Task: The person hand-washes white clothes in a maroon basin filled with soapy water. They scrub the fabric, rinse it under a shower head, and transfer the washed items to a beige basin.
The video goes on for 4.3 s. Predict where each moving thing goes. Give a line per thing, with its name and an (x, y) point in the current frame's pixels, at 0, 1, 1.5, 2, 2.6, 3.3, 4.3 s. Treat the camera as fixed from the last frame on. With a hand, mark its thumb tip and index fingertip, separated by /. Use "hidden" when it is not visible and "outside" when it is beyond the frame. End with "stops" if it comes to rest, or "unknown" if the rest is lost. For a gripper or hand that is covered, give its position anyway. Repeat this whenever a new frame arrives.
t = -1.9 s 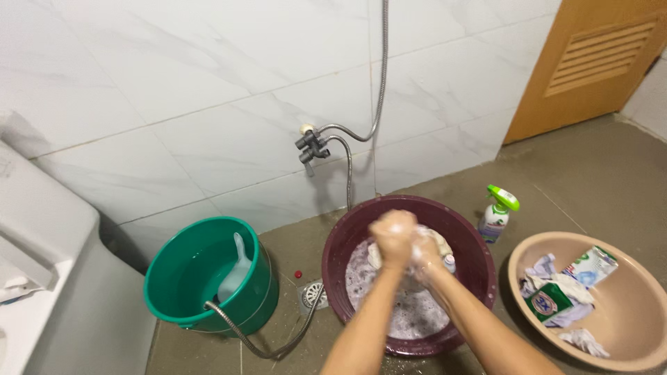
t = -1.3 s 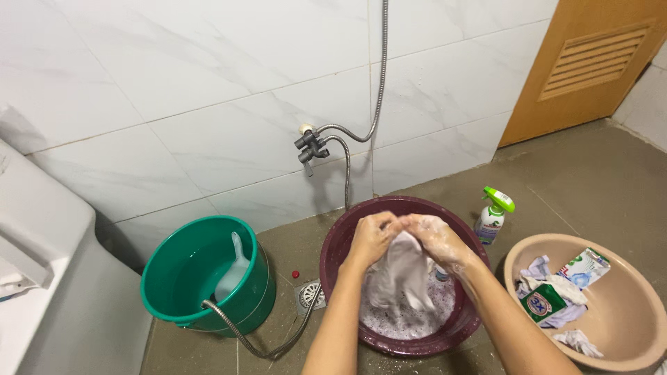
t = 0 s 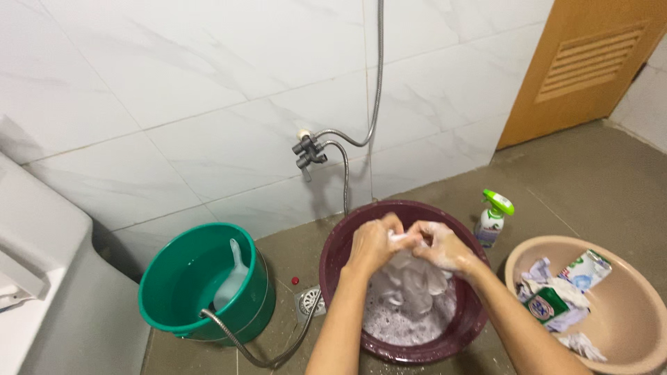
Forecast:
plain white garment: (409, 276) (423, 247) (411, 264) (376, 261) (371, 211) (394, 250) (397, 253)
left hand: (415, 234)/(395, 232) (405, 210)/(405, 216) (399, 212)/(396, 233) (382, 197)/(373, 194) (384, 149)/(383, 138) (390, 197)/(395, 188) (377, 224)/(378, 220)
right hand: (414, 254)/(412, 244) (407, 218)/(396, 218) (409, 220)/(411, 208) (392, 134)/(410, 94) (386, 130)/(397, 90) (392, 200)/(397, 195) (415, 211)/(412, 215)

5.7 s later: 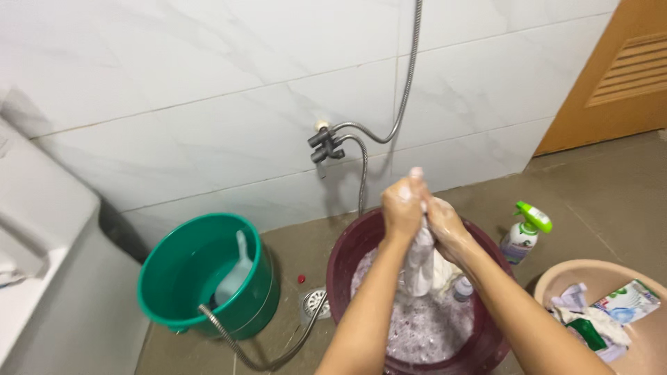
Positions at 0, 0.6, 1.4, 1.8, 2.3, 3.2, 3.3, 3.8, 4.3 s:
plain white garment: (419, 250) (425, 225) (431, 212) (442, 211) (425, 210) (404, 294) (401, 296) (402, 297) (407, 295)
left hand: (415, 175)/(417, 198) (417, 188)/(416, 188) (377, 222)/(369, 219) (361, 187)/(358, 183) (343, 186)/(340, 184) (373, 335)/(370, 338) (376, 339)/(380, 336) (384, 329)/(393, 327) (401, 300)/(399, 295)
right hand: (422, 185)/(409, 207) (452, 176)/(437, 179) (506, 169)/(508, 165) (543, 161)/(533, 159) (518, 175)/(514, 169) (452, 328)/(459, 329) (448, 331)/(451, 326) (426, 328)/(420, 315) (429, 273)/(424, 278)

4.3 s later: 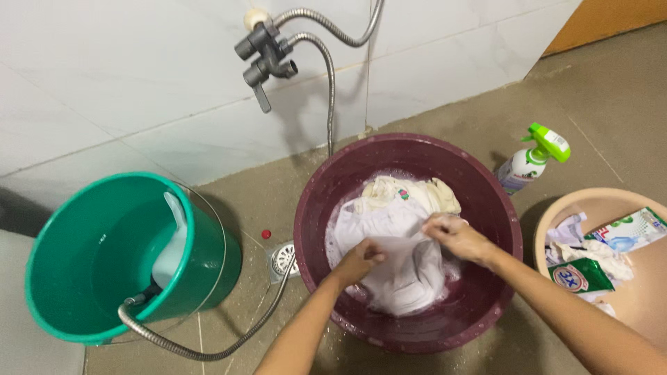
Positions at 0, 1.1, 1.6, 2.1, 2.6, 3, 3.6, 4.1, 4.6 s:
plain white garment: (394, 255) (429, 207) (402, 255) (397, 239) (413, 222) (419, 207) (386, 226) (412, 224) (434, 180)
left hand: (386, 260)/(385, 253) (385, 190)/(387, 198) (426, 182)/(426, 189) (385, 175)/(383, 191) (352, 167)/(340, 199) (383, 188)/(385, 200) (398, 189)/(400, 191) (411, 210)/(407, 176) (335, 167)/(330, 171)
right hand: (422, 230)/(415, 235) (505, 160)/(487, 162) (411, 208)/(399, 211) (419, 196)/(406, 206) (505, 156)/(485, 182) (457, 163)/(468, 164) (396, 219)/(406, 196) (450, 178)/(440, 201) (542, 111)/(526, 130)

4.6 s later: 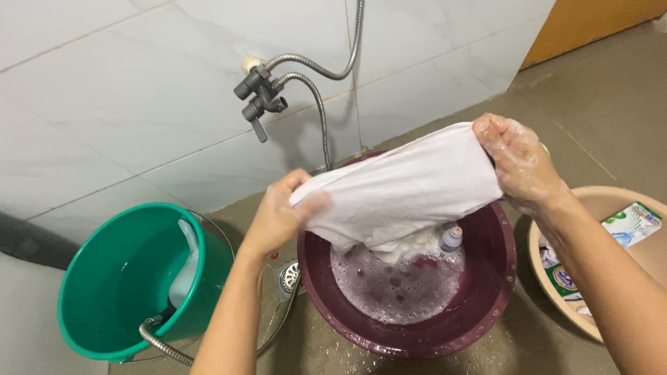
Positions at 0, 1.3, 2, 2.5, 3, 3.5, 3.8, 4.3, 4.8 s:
plain white garment: (401, 193) (404, 202) (401, 224) (395, 241) (361, 276) (356, 286) (390, 260) (582, 219) (563, 234)
left hand: (317, 191)/(315, 196) (303, 191)/(312, 195) (403, 244)/(385, 212) (408, 226)/(394, 212) (364, 255)/(370, 250) (364, 257)/(377, 263) (380, 254)/(391, 255) (413, 257)/(423, 252) (602, 261)/(597, 230)
right hand: (479, 125)/(471, 142) (477, 145)/(470, 152) (453, 170)/(443, 176) (410, 205)/(392, 211) (362, 266)/(367, 261) (363, 286)/(370, 275) (397, 250)/(407, 234) (593, 222)/(611, 215) (606, 242)/(623, 229)

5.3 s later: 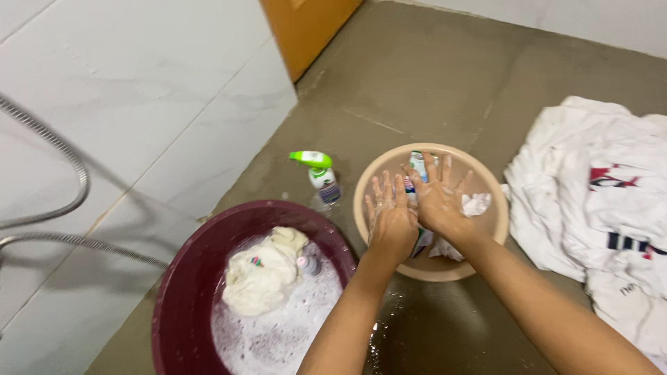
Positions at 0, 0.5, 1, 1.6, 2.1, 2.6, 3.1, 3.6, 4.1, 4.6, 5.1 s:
off-white garment with small colored motif: (258, 277) (258, 277) (258, 277) (260, 275) (282, 318) (209, 327) (190, 329) (258, 299) (295, 317) (270, 337) (271, 308)
left hand: (410, 208)/(396, 176) (282, 252)/(261, 222) (225, 310)/(204, 289) (252, 311)/(238, 292) (263, 315)/(262, 301) (185, 334)/(178, 323) (149, 345)/(155, 346) (221, 357)/(225, 345) (297, 360)/(295, 345) outside (259, 350)/(269, 335)
right hand: (407, 210)/(404, 166) (285, 250)/(261, 212) (280, 279)/(258, 273) (292, 272)/(283, 269) (302, 312)/(292, 306) (243, 310)/(248, 305) (217, 285)/(221, 279) (293, 301)/(295, 299) (332, 323)/(320, 316) (324, 282)/(327, 267) (323, 266)/(314, 267)

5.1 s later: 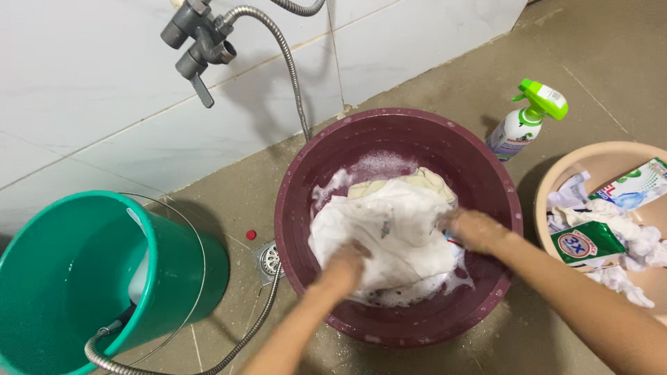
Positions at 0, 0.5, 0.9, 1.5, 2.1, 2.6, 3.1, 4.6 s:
small white bottle with red ring: (452, 235) (441, 232) (412, 209) (362, 201) (357, 196) (380, 204) (339, 256) (333, 262)
left hand: (355, 266)/(367, 259) (397, 301)/(402, 267) (425, 314)/(428, 305) (332, 236)/(327, 212) (328, 234)/(320, 207) (327, 232)/(322, 206) (325, 228)/(321, 200) (342, 227)/(344, 198)
right hand: (451, 232)/(437, 226) (467, 226)/(443, 213) (431, 227)/(435, 200) (388, 211)/(396, 188) (390, 205)/(397, 186) (411, 213)/(416, 192) (364, 264)/(373, 249) (362, 277)/(362, 259)

